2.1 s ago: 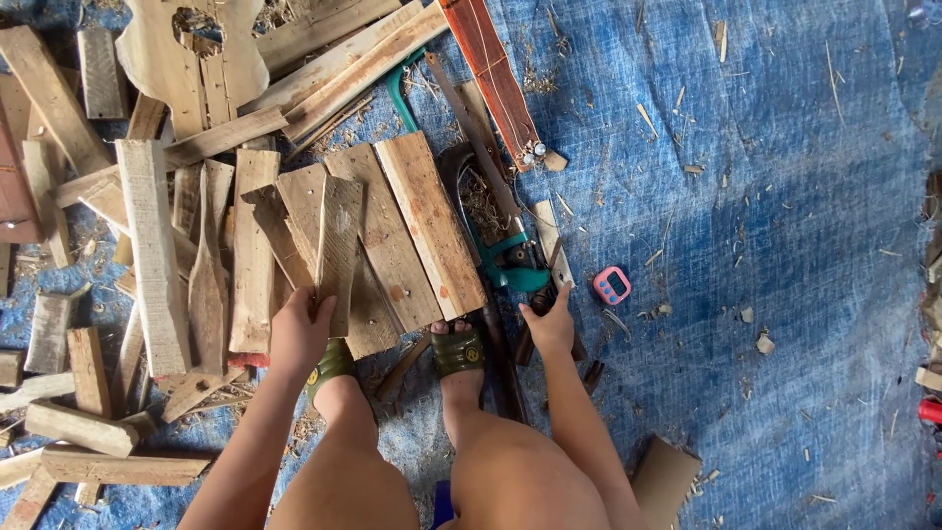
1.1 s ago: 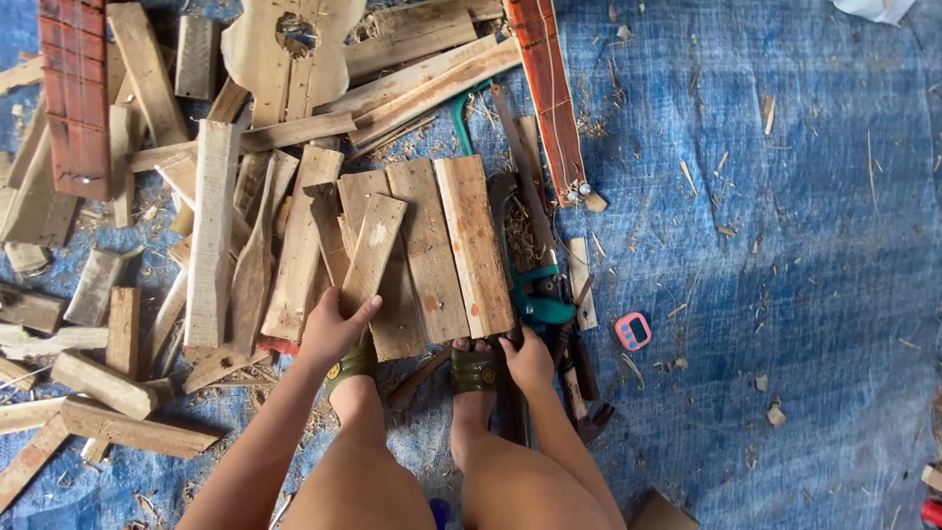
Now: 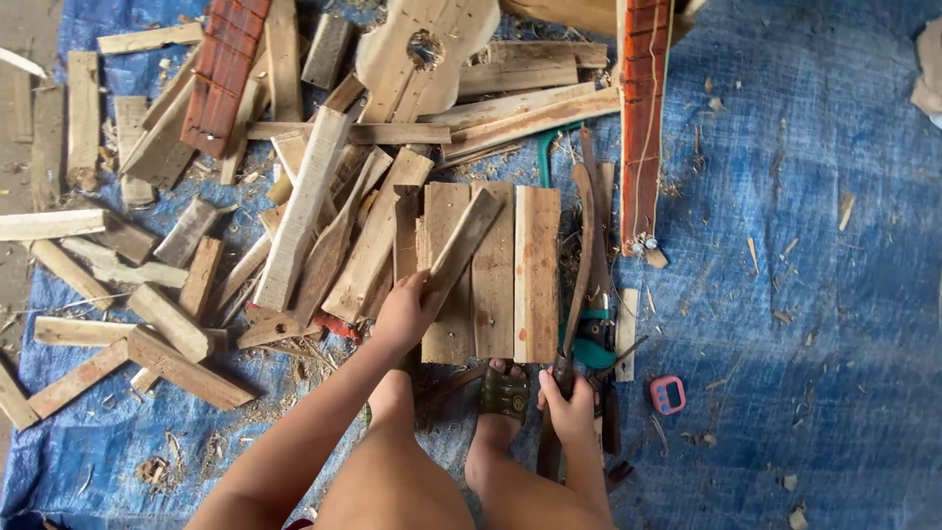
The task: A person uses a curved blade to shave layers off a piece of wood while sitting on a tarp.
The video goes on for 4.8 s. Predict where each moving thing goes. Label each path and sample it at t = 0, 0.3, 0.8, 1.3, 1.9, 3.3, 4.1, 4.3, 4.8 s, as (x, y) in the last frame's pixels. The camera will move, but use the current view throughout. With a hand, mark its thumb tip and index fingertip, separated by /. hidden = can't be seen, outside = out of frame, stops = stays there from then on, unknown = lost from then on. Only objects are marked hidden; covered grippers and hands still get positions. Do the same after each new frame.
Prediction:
long-handled curved billhook: (571, 327) (547, 322) (548, 328) (554, 325) (555, 311) (516, 320) (470, 323) (484, 322) (517, 318)
tapered paddle-shaped wood piece: (334, 240) (334, 240) (334, 240) (334, 240) (335, 251) (419, 294) (392, 299) (398, 292) (426, 281)
short flat wooden plank: (459, 250) (473, 244) (476, 236) stops
left hand: (435, 297)/(427, 275) (439, 274)/(433, 243) (399, 269)/(393, 284) (408, 273)/(397, 280) (328, 273)/(319, 264) (394, 324)/(393, 291) (356, 332)/(346, 319) (375, 316)/(358, 303) (427, 303)/(403, 293)
right hand: (545, 376)/(546, 375) (530, 381)/(535, 380) (530, 380)/(536, 382) (533, 376)/(536, 380) (547, 366)/(540, 367) (523, 369)/(515, 371) (492, 367)/(490, 374) (503, 364)/(493, 378) (526, 358)/(506, 372)

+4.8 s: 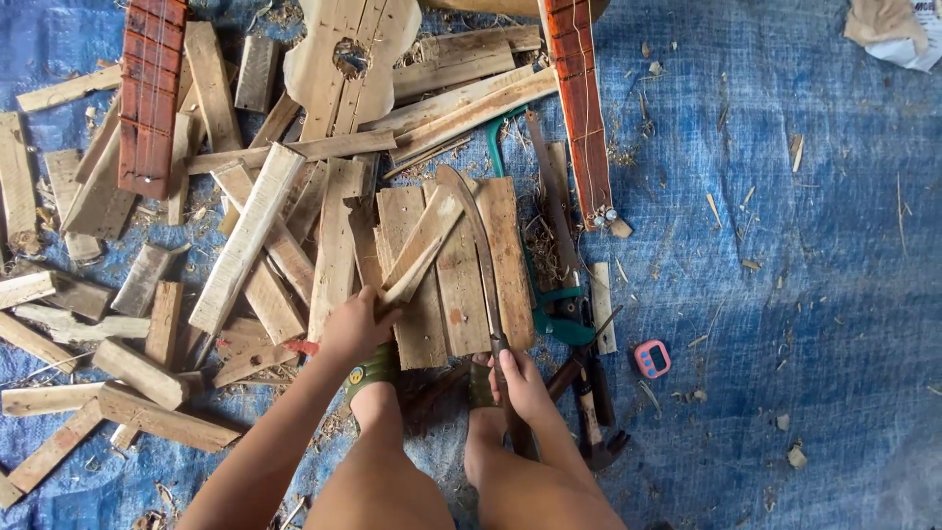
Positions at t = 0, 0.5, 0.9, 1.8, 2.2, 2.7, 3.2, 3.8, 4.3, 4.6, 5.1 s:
long-handled curved billhook: (493, 312) (467, 335) (468, 353) (466, 346) (469, 340) (477, 329) (478, 320) (462, 338) (470, 330) (470, 326) (460, 339)
tapered paddle-shaped wood piece: (397, 291) (396, 329) (397, 355) (391, 330) (380, 346) (386, 351) (382, 346) (388, 324) (372, 362) (372, 360) (380, 352)
left hand: (400, 314)/(374, 309) (415, 351)/(410, 332) (436, 373)/(424, 359) (435, 329)/(399, 336) (436, 331)/(396, 349) (439, 317)/(411, 348) (424, 294)/(402, 329) (439, 323)/(400, 332) (421, 318)/(389, 342) (423, 310)/(385, 338) (432, 324)/(399, 347)
right hand: (507, 350)/(491, 368) (492, 374)/(506, 365) (508, 392)/(519, 374) (498, 393)/(507, 384) (497, 379)/(515, 373) (506, 361)/(535, 368) (496, 358)/(528, 358) (489, 377)/(495, 385) (493, 362)/(526, 361) (491, 361)/(523, 361) (484, 379)/(496, 381)

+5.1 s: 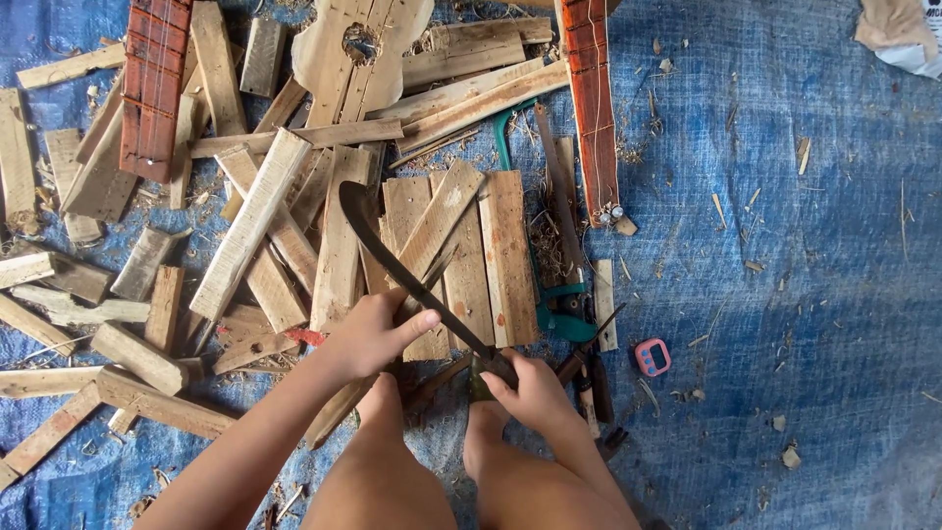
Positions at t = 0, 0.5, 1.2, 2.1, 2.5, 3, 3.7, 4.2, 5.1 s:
long-handled curved billhook: (462, 331) (463, 334) (464, 324) (454, 334) (454, 338) (465, 324) (469, 320) (468, 324) (478, 313)
tapered paddle-shaped wood piece: (381, 342) (372, 346) (363, 353) (364, 358) (367, 363) (365, 354) (374, 337) (377, 339) (376, 345)
left hand: (436, 316)/(401, 338) (431, 319)/(390, 340) (425, 318)/(396, 333) (411, 321)/(395, 336) (414, 328)/(402, 344) (422, 298)/(399, 341) (431, 279)/(408, 313) (434, 293)/(408, 333) (435, 277)/(423, 308)
right hand: (485, 373)/(497, 375) (493, 373)/(504, 364) (503, 356)/(527, 360) (482, 371)/(497, 367) (482, 377)/(496, 366) (488, 359)/(513, 354) (485, 360)/(504, 362) (487, 364)/(503, 359) (492, 343)/(522, 355)

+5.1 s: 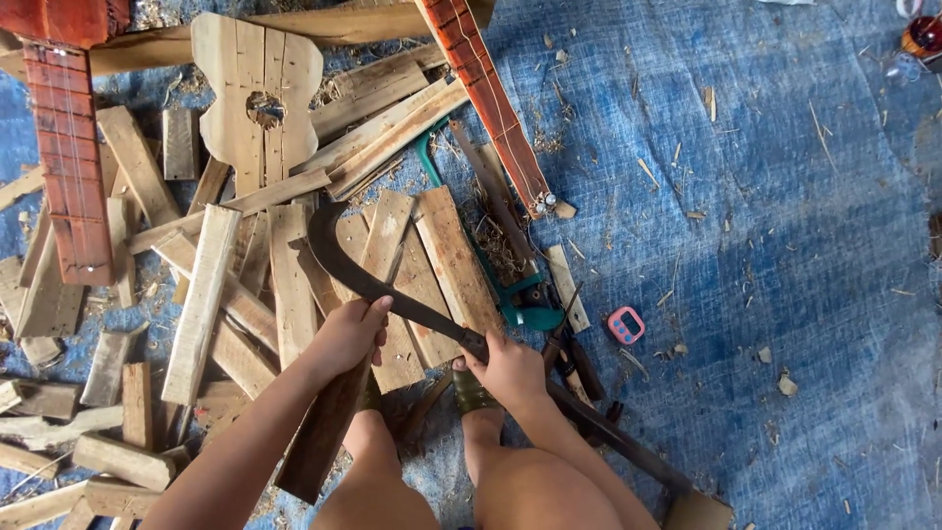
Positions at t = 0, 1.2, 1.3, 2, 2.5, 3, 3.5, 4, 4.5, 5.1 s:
long-handled curved billhook: (443, 325) (442, 333) (443, 333) (437, 339) (442, 334) (448, 322) (432, 344) (441, 317) (472, 299) (450, 315)
tapered paddle-shaped wood piece: (346, 380) (335, 394) (336, 392) (336, 385) (339, 395) (347, 366) (332, 383) (328, 385) (329, 375) (315, 375)
left hand: (386, 301)/(384, 334) (384, 314)/(380, 337) (384, 312)/(381, 336) (386, 311)/(373, 346) (382, 309)/(382, 340) (370, 313)/(386, 318) (362, 367)/(369, 361) (363, 367)/(357, 377) (346, 367)/(353, 367) (327, 373)/(334, 348)
right hand: (463, 350)/(495, 353) (460, 357)/(493, 349) (461, 355)/(491, 351) (460, 370)/(476, 364) (462, 355)/(494, 354) (467, 353)/(492, 361) (458, 372)/(477, 364) (467, 348)/(493, 342) (490, 332)/(514, 345) (471, 358)/(476, 380)

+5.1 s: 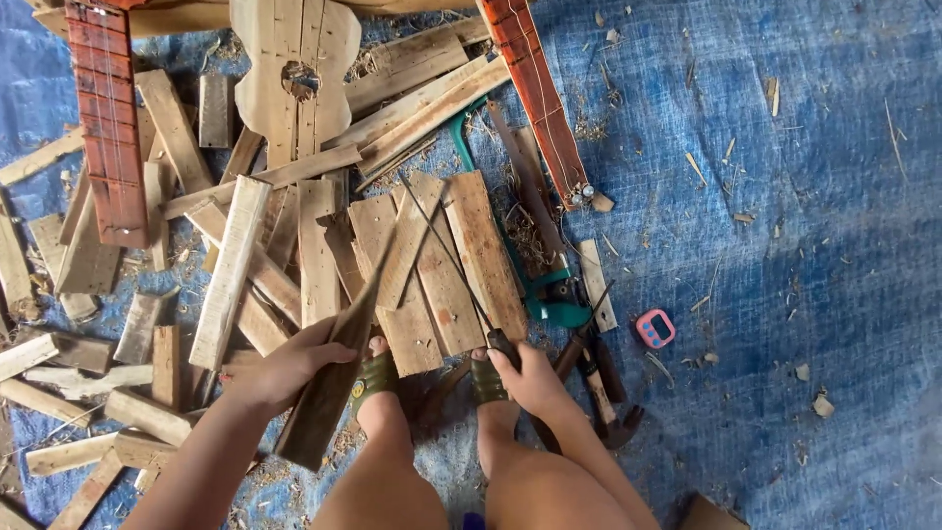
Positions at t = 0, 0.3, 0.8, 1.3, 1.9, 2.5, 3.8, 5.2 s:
long-handled curved billhook: (477, 305) (477, 309) (482, 304) (467, 314) (420, 330) (422, 323) (420, 323) (409, 324)
tapered paddle-shaped wood piece: (341, 353) (336, 357) (327, 335) (255, 289) (284, 305) (303, 312) (311, 310) (299, 320)
left hand: (353, 353)/(361, 328) (346, 365)/(350, 327) (328, 312)/(352, 320) (97, 276)/(238, 268) (252, 326)/(235, 307) (278, 334)/(258, 315) (287, 344)/(272, 327) (285, 355)/(267, 333)
right hand: (495, 350)/(499, 372) (494, 357)/(492, 363) (497, 352)/(493, 354) (482, 359)/(474, 361) (451, 366)/(465, 389) (449, 358)/(459, 380) (444, 359)/(458, 379) (438, 359)/(449, 376)

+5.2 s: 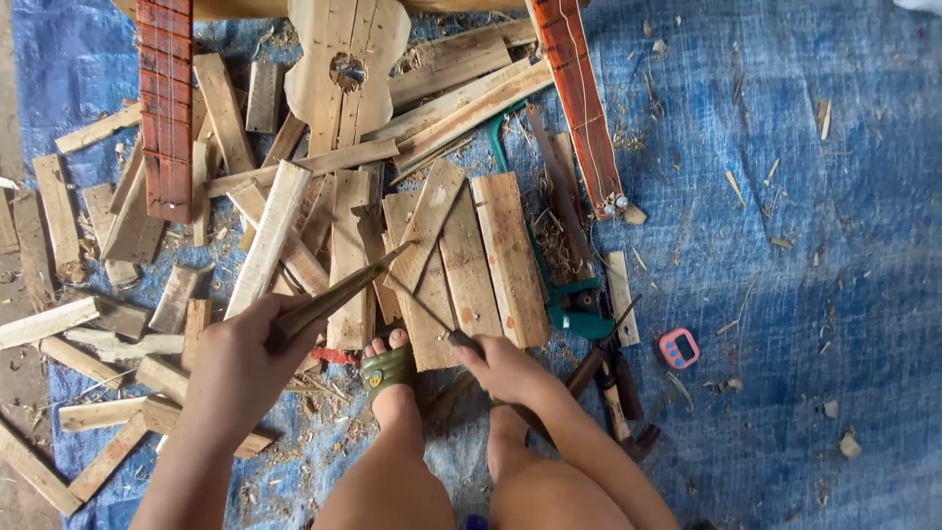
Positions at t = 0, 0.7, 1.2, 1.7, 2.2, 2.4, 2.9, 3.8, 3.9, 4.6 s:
left hand: (313, 333)/(298, 309) (322, 337)/(309, 311) (321, 332)/(308, 317) (326, 339)/(313, 321) (323, 329)/(304, 316) (324, 327)/(307, 314) (330, 323)/(311, 312) (329, 355)/(327, 326) (325, 350)/(321, 320) (312, 360)/(329, 309)
right hand: (459, 353)/(468, 371) (468, 348)/(474, 357) (469, 347)/(469, 362) (473, 347)/(479, 374) (468, 358)/(475, 379) (474, 347)/(479, 365) (466, 353)/(477, 374) (478, 341)/(486, 367) (471, 345)/(480, 370) (474, 342)/(480, 358)

